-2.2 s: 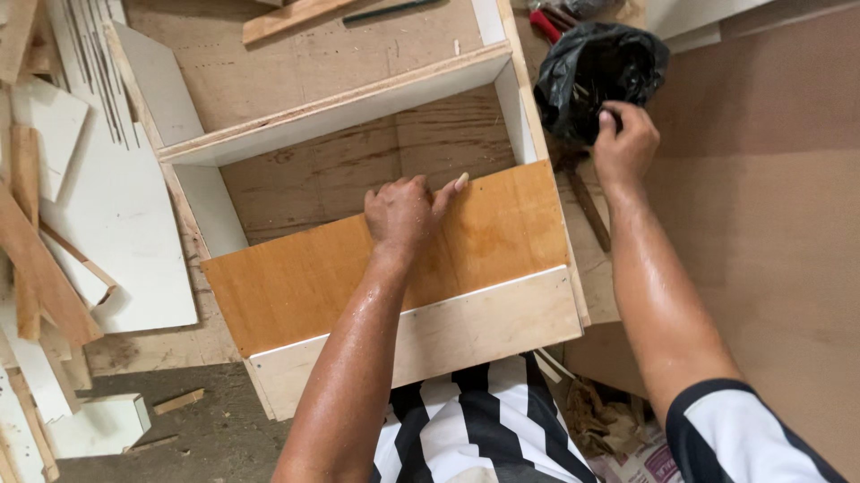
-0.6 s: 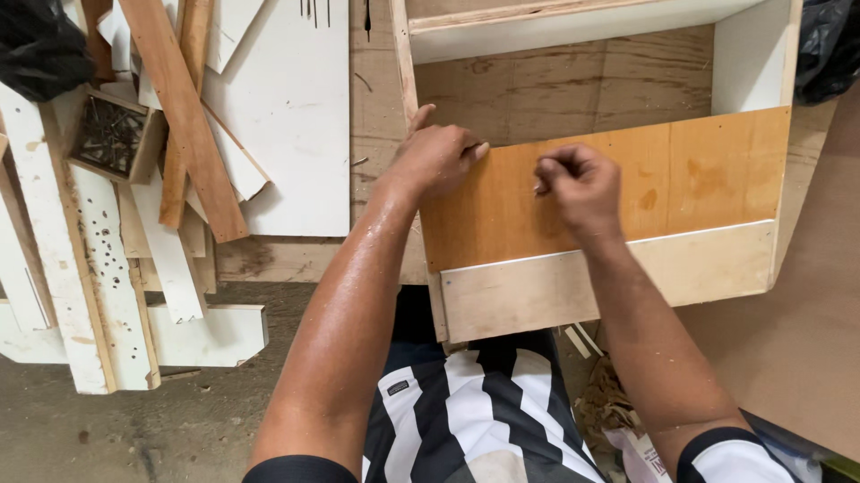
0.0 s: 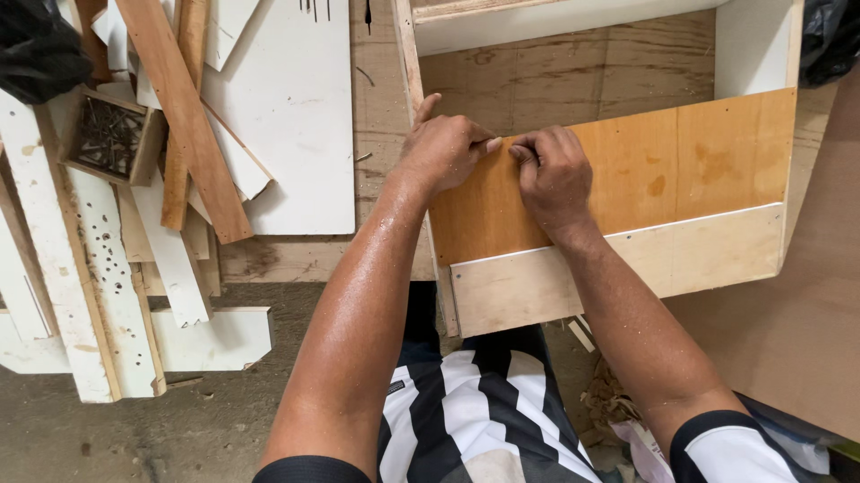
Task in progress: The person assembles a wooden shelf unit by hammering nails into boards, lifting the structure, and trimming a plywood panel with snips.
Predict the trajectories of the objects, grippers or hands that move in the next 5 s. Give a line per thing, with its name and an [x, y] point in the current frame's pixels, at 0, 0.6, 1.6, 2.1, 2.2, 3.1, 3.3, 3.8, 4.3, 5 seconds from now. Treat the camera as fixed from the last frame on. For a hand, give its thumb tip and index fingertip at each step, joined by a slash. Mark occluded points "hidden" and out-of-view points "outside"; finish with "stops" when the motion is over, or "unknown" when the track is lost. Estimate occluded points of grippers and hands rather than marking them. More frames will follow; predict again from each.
ball-peen hammer: hidden hidden [788, 144] outside [855, 90] [561, 171] [560, 172] [560, 172] [547, 175] [552, 173]
left hand: [497, 142]/[492, 149] [498, 140]/[494, 148] [482, 134]/[464, 138] [488, 128]/[468, 134] [495, 127]/[474, 131] [505, 127]/[488, 141] [504, 125]/[489, 139] [504, 126]/[487, 137] stops
right hand: [520, 145]/[523, 150] [512, 149]/[518, 149] [748, 134]/[777, 127] [832, 114]/[844, 99] [789, 120]/[804, 86] [556, 189]/[565, 154] [554, 189]/[563, 154] [556, 191]/[568, 155] [543, 190]/[556, 154] [544, 191]/[556, 154]

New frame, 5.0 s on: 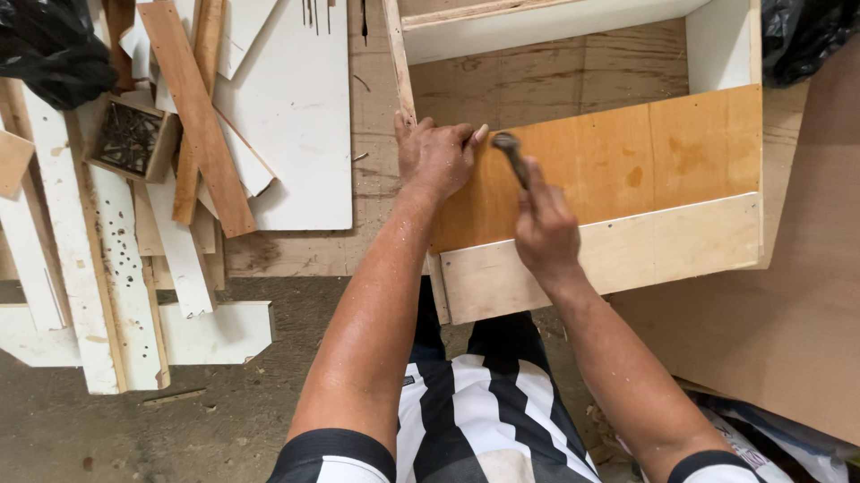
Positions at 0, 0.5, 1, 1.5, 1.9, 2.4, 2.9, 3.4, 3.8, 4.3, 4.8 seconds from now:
wooden shelf unit: [580, 89] [580, 89] [580, 89] [580, 89] [580, 89] [574, 99] [572, 89] [589, 130] [747, 200] outside outside
ball-peen hammer: [519, 168] [521, 162] [536, 158] [537, 163] [557, 97] [751, 96] [751, 166] [808, 194] outside outside outside
left hand: [482, 132]/[470, 139] [482, 129]/[472, 141] [483, 125]/[474, 138] [482, 123]/[473, 137] [502, 141]/[475, 132] [471, 194]/[394, 141] [414, 250]/[399, 231] [386, 332]/[371, 263] outside/[320, 353] unknown
right hand: [521, 192]/[528, 156] [525, 186]/[533, 155] [537, 176]/[539, 148] [531, 180]/[541, 173] [566, 104]/[572, 99] [740, 105]/[746, 98] [744, 163]/[714, 161] [806, 197]/[764, 185] outside outside outside

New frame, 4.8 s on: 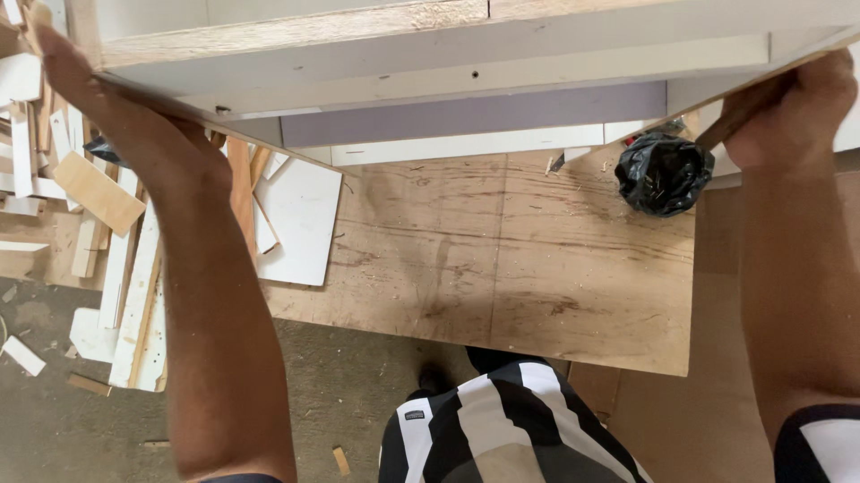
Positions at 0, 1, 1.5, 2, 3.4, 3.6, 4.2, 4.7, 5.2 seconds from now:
wooden shelf unit: [464, 81] [472, 18] [474, 2] [482, 22] [491, 8] [487, 12] [487, 28] [491, 31] [498, 20]
ball-peen hammer: [739, 114] outside outside outside hidden outside outside outside outside
left hand: [64, 79]/[58, 37] outside outside outside outside outside outside outside [296, 0]/outside
right hand: [806, 43]/[771, 36] outside outside outside outside outside outside outside outside

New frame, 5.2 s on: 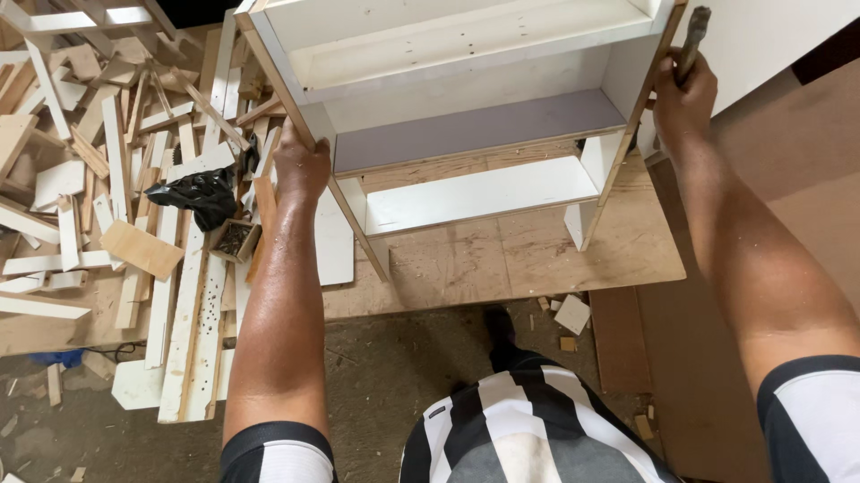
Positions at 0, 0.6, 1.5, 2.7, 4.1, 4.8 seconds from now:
wooden shelf unit: [473, 127] [476, 142] [485, 172] [493, 205] [469, 245] [473, 246]
ball-peen hammer: [689, 54] [690, 85] [687, 150] [662, 299] hidden hidden
left hand: [322, 140]/[301, 117] [324, 169]/[307, 149] [327, 179]/[325, 182] [319, 198]/[319, 200] [365, 254]/[353, 258] [362, 260]/[366, 281]
right hand: [667, 61]/[660, 59] [671, 86]/[656, 92] [667, 156]/[661, 159] [664, 214]/[663, 212] [570, 213]/[589, 227] [563, 185]/[568, 200]

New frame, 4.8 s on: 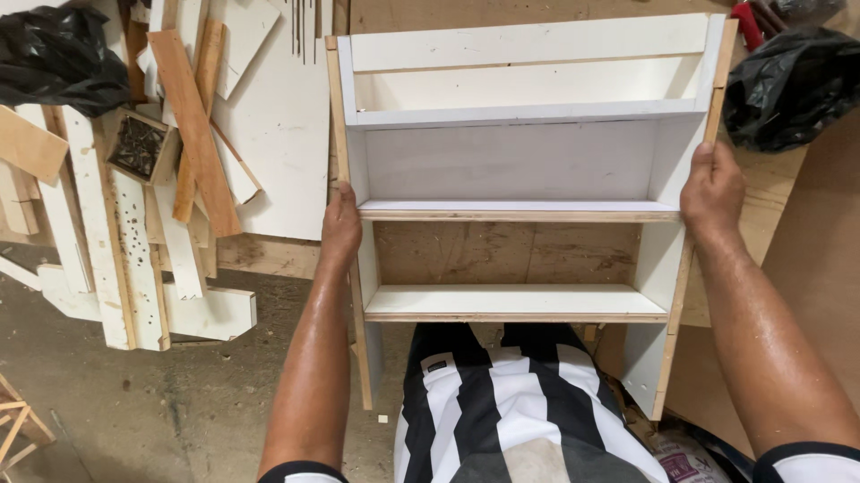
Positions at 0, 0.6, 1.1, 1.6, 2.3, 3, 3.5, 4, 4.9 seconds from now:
wooden shelf unit: [521, 199] [515, 192] [517, 193] [523, 192] [521, 191] [524, 184] [520, 179] [527, 177] [518, 179]
left hand: [346, 183]/[344, 188] [347, 137]/[336, 138] [350, 140]/[338, 143] [371, 161]/[338, 154] [366, 186]/[345, 177] [349, 208]/[349, 208] [359, 217]/[346, 206] [379, 198]/[369, 177] [373, 176]/[360, 168]
right hand: [703, 141]/[689, 156] [705, 107]/[687, 124] [699, 109]/[682, 126] [705, 108]/[689, 126] [695, 132]/[682, 151] [709, 171]/[678, 172] [693, 187]/[674, 187] [715, 178]/[689, 179] [670, 178]/[678, 170]

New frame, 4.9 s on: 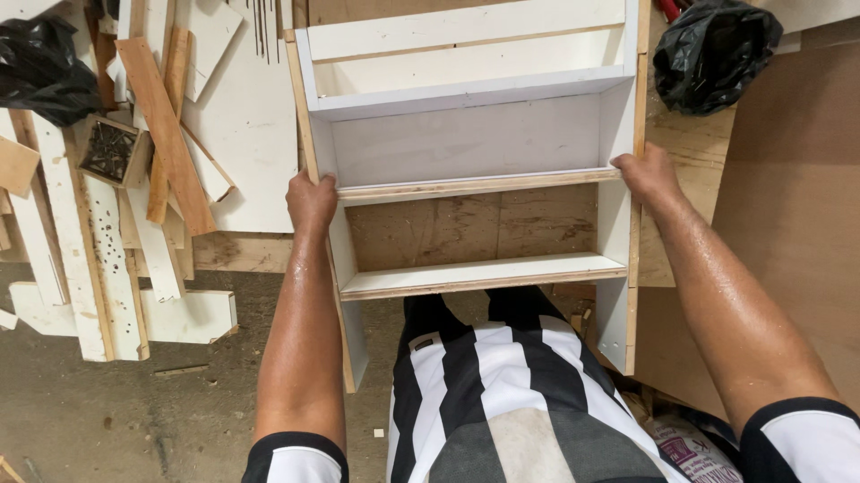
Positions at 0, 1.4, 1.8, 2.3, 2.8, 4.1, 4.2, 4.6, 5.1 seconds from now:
wooden shelf unit: [473, 172] outside outside outside outside [372, 81] [365, 80] [367, 75] [411, 49]
left hand: [332, 177]/[321, 171] outside outside [279, 18]/outside outside [83, 44]/outside [74, 77]/outside [168, 110]/[208, 71] [219, 87]/[240, 79]
right hand: [616, 161]/[624, 154] [850, 9]/outside outside outside outside [617, 155]/[616, 98] [592, 80]/[617, 47] [550, 103]/[565, 88] [558, 112]/[573, 105]

